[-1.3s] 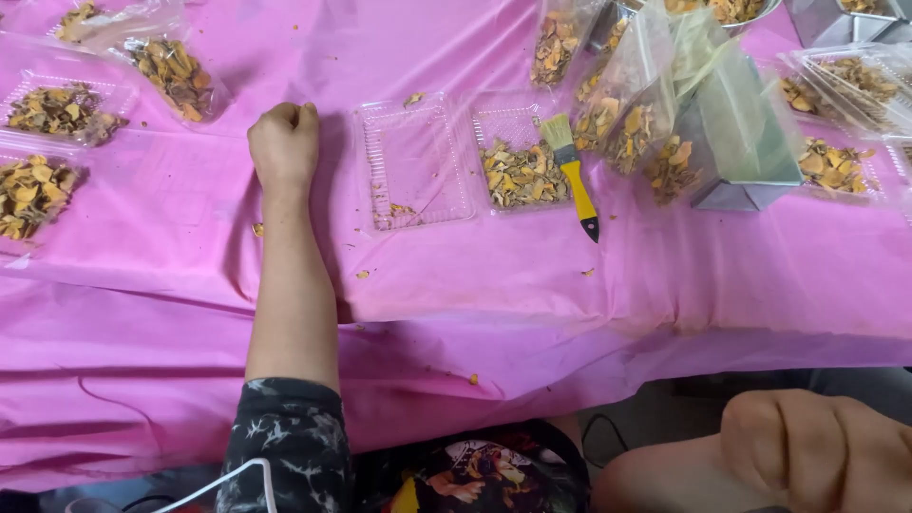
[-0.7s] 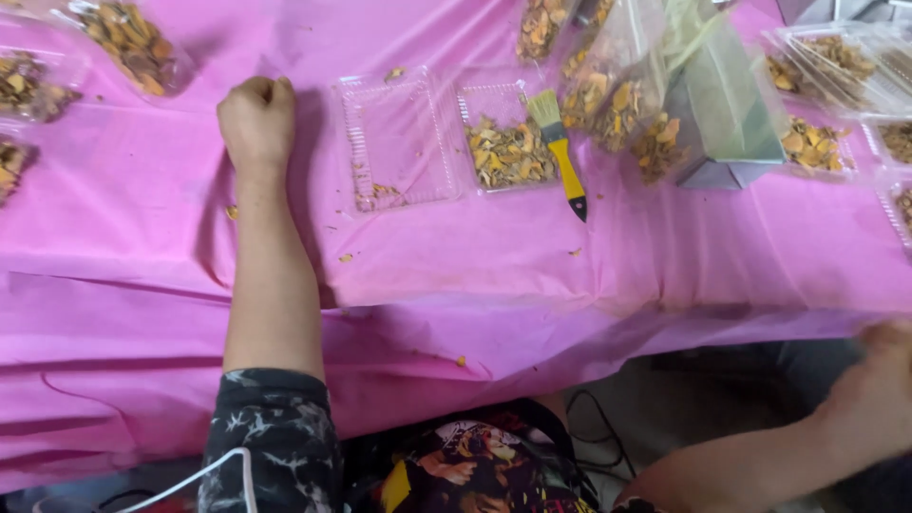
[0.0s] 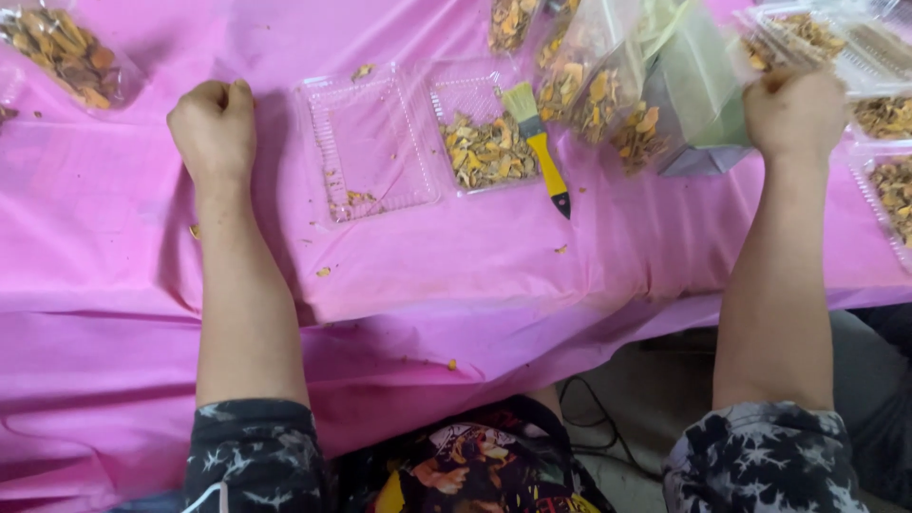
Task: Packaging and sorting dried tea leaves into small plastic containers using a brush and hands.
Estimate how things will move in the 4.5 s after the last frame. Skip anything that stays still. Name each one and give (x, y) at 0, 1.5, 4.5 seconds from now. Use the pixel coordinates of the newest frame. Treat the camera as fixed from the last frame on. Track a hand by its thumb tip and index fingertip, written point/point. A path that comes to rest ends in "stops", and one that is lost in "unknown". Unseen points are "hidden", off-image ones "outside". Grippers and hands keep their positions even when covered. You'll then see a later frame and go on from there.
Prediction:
empty clear zip bag: (788, 50) (206, 121) (217, 125)
left hand: (235, 88)/(231, 124) (90, 111)/(202, 21) (147, 64)/(189, 74)
right hand: (769, 97)/(759, 116) (292, 145)/(292, 144) (729, 325)/(706, 309)

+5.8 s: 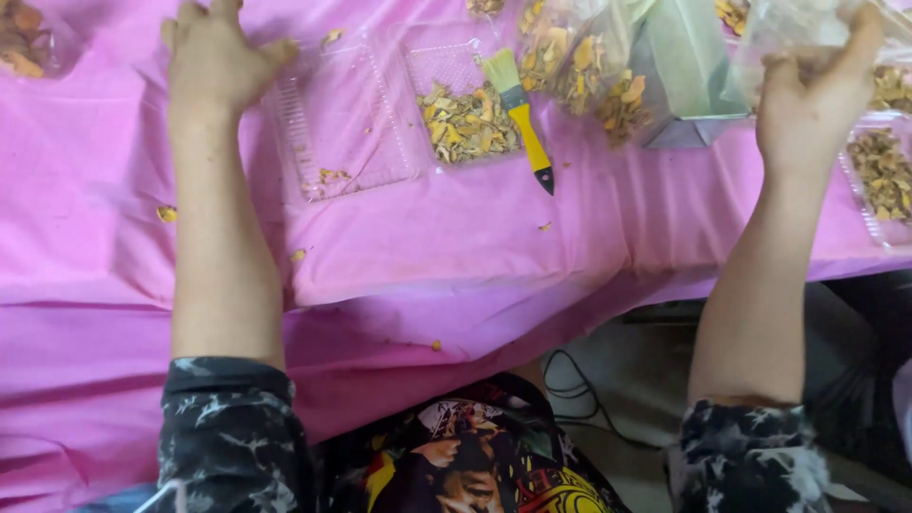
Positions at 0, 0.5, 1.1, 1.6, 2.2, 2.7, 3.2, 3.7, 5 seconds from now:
yellow-handled brush: (520, 118) (520, 118) (516, 96) outside (349, 22) (309, 72) (334, 70) (338, 113) (251, 65)
empty clear zip bag: (805, 36) (635, 52) hidden hidden hidden hidden hidden hidden hidden
open clear clamshell container with dried leaves: (403, 108) (403, 108) (399, 102) (351, 102) (342, 105) stops
left hand: (277, 55)/(231, 18) (267, 75)/(249, 50) (256, 74)/(247, 41) (189, 78)/(196, 17) (182, 86)/(197, 93) (187, 99)/(186, 95) (194, 96)/(205, 96) (191, 100)/(197, 100) (184, 97)/(200, 99)
right hand: (797, 63)/outside (638, 118)/(644, 84) (548, 132)/(540, 113) outside (372, 13)/(374, 3) (291, 58)/(297, 58) (314, 21)/(307, 10) (313, 6)/(313, 7) (268, 19)/(271, 17)

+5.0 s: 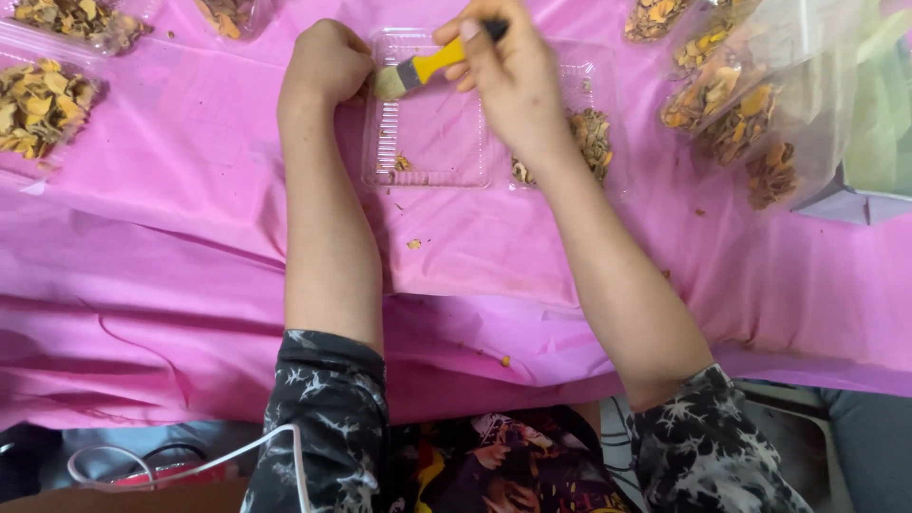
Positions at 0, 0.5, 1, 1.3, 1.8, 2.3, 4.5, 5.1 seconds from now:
yellow-handled brush: (435, 61) (449, 68) (431, 116) (435, 133) (447, 120) (427, 135) (651, 20) (714, 53)
right hand: (470, 21)/(465, 18) (471, 41)/(462, 40) (448, 71)/(445, 74) (442, 89)/(440, 89) (443, 95)/(440, 88) (428, 105)/(425, 93) outside (783, 14)/outside

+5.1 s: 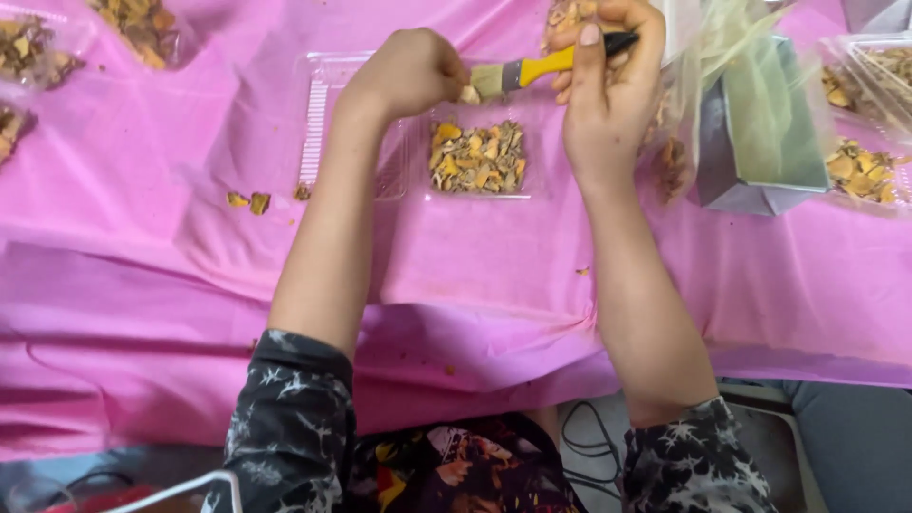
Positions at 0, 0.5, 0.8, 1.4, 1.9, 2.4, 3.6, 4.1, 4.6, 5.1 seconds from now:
yellow-handled brush: (549, 64) (515, 73) (519, 83) (504, 102) (528, 88) (532, 103) (515, 87) (507, 95) (487, 86) (512, 89)
small pale dried leaf piece: (469, 95) (432, 68) (434, 63) (428, 75) (339, 110) (339, 110) (339, 110) (339, 110) (339, 110) hidden
large yellow dried leaf piece: (447, 133) (447, 133) (447, 133) (447, 133) (447, 133) (447, 133) (447, 133) (445, 137) (441, 78) (405, 88)
left hand: (443, 94)/(446, 98) (449, 77)/(429, 82) (433, 76)/(431, 81) (423, 81)/(397, 80) (441, 124)/(449, 113) (449, 74)/(431, 91) (385, 91)/(387, 74) (433, 143)/(440, 134) (418, 83)/(402, 81) (404, 86)/(400, 80)
right hand: (593, 27)/(599, 14) (578, 52)/(590, 34) (580, 54)/(584, 39) (549, 80)/(543, 70) (563, 65)/(560, 59) (570, 73)/(573, 60) (541, 79)/(532, 69) (529, 84)/(526, 73) (532, 97)/(529, 83) (549, 85)/(558, 64)

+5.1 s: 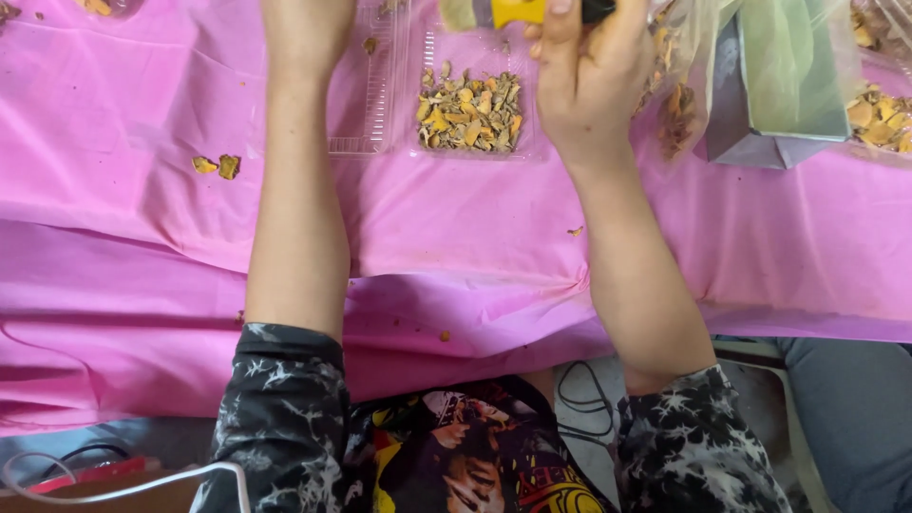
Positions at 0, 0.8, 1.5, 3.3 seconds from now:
yellow-handled brush: (516, 10) (518, 10) (504, 24) (527, 21)
large yellow dried leaf piece: (391, 21) (326, 39) stops
left hand: (393, 20)/(388, 13) (439, 64)/(461, 65) (387, 39)/(378, 33) (437, 104)/(416, 104)
right hand: (559, 2)/outside outside (541, 4)/outside outside/(574, 2)

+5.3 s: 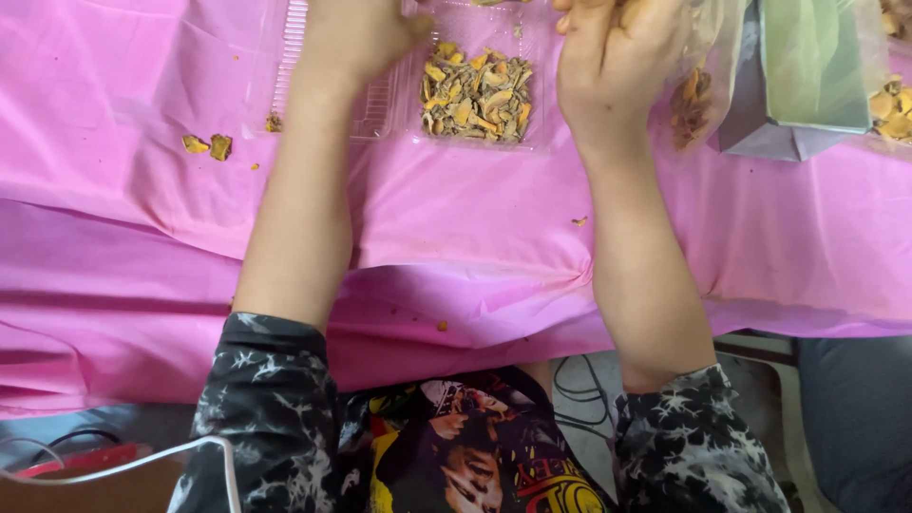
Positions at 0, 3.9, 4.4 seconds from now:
right hand: outside/(581, 6) outside outside

